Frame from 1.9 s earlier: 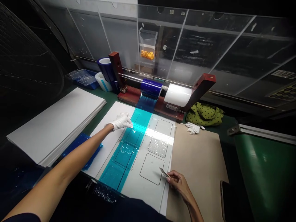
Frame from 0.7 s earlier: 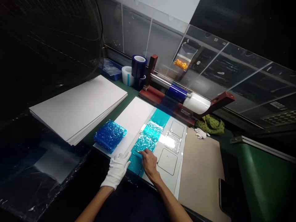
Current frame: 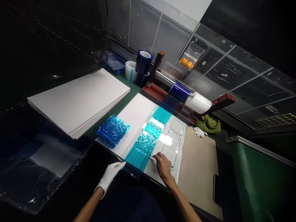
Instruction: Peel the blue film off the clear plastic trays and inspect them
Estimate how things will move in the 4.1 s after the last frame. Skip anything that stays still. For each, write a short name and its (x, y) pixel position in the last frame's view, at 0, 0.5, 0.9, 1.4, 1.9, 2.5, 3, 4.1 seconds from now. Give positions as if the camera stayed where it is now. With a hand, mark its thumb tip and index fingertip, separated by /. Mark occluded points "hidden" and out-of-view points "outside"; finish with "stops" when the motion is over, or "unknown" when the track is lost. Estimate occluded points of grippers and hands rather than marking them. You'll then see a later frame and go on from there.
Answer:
slim utility knife: (153, 158) (165, 164) (166, 159) (165, 149) (152, 128) (164, 136) (166, 149) (171, 157)
blue film offcut: (136, 161) (133, 158) (104, 132) hidden hidden hidden hidden hidden
blue-filmed plastic tray: (145, 143) (145, 143) (145, 143) (145, 143) (145, 143) (145, 143) (148, 144) (126, 140)
left hand: (125, 163)/(126, 166) (122, 160)/(122, 161) (101, 130)/(101, 128) (102, 127)/(93, 121) (145, 137)/(144, 131) (144, 137)/(144, 131) (146, 155)/(144, 136) (120, 132)/(117, 129)
right hand: (158, 158)/(152, 157) (169, 165)/(164, 163) (168, 161)/(165, 159) (167, 151)/(163, 149) (153, 131)/(149, 131) (165, 139)/(160, 140) (164, 152)/(161, 149) (168, 161)/(167, 158)

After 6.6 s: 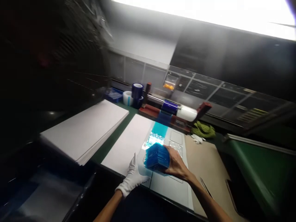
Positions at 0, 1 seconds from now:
stack of blue-filmed trays: (157, 158) (160, 171)
left hand: (148, 178)/(136, 155) (150, 183)/(144, 157)
right hand: (162, 169)/(162, 146) (167, 180)/(166, 156)

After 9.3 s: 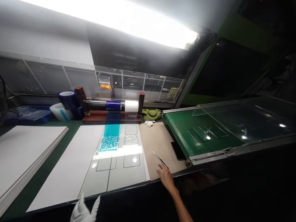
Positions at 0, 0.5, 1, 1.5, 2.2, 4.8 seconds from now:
slim utility knife: (160, 160) (157, 153) (145, 143) (148, 143) (159, 149) (159, 149)
clear film strip: (131, 141) (131, 141) (131, 139) (131, 139) (137, 171) (136, 175)
clear plastic tray: (196, 135) (196, 135) (196, 135) (196, 135) (196, 135) (158, 60)
clear plastic tray: (217, 131) (217, 131) (217, 131) (217, 131) (217, 131) (250, 40)
clear plastic sprue: (207, 132) (207, 132) (207, 132) (207, 132) (207, 132) (198, 60)
left hand: (100, 193)/(86, 190) (124, 162)/(117, 154) (134, 149)/(134, 137) (129, 141)/(134, 138) (128, 184)/(140, 174) unknown
right hand: (159, 169)/(158, 166) (160, 156)/(158, 155) (149, 145)/(148, 145) (151, 145)/(151, 146) (165, 170)/(162, 166) (221, 58)/(205, 56)

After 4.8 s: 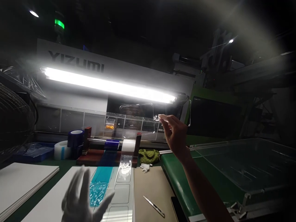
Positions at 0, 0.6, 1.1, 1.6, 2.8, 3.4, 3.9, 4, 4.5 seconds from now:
clear plastic tray: (137, 118) (128, 126) (104, 132) (93, 131) (109, 196) (116, 193) (114, 212) (114, 199) outside
clear plastic tray: (178, 111) (171, 115) (149, 126) (140, 124) (140, 189) (146, 181) (144, 194) (143, 188) (142, 184)
clear plastic sprue: (158, 118) (147, 126) (123, 131) (112, 129) (125, 187) (134, 186) (131, 197) (131, 189) hidden
right hand: (161, 120)/(157, 117) (150, 130)/(148, 127) (166, 143)/(175, 121) (157, 148)/(168, 121) outside/(140, 162) (146, 202)/(140, 162) (146, 212)/(141, 170) (143, 205)/(142, 167) (141, 187)/(145, 167)

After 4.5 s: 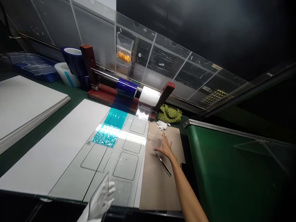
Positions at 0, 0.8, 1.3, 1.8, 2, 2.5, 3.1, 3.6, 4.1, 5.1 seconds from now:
slim utility knife: (163, 165) (160, 164) outside outside outside outside outside (170, 186) (167, 184) (167, 184)
clear plastic tray: (99, 197) (129, 204) outside outside outside outside outside outside outside (127, 165)
left hand: (109, 190)/(103, 170) outside/(131, 170) outside unknown
right hand: (154, 147)/(164, 130) (162, 168)/(157, 170) unknown

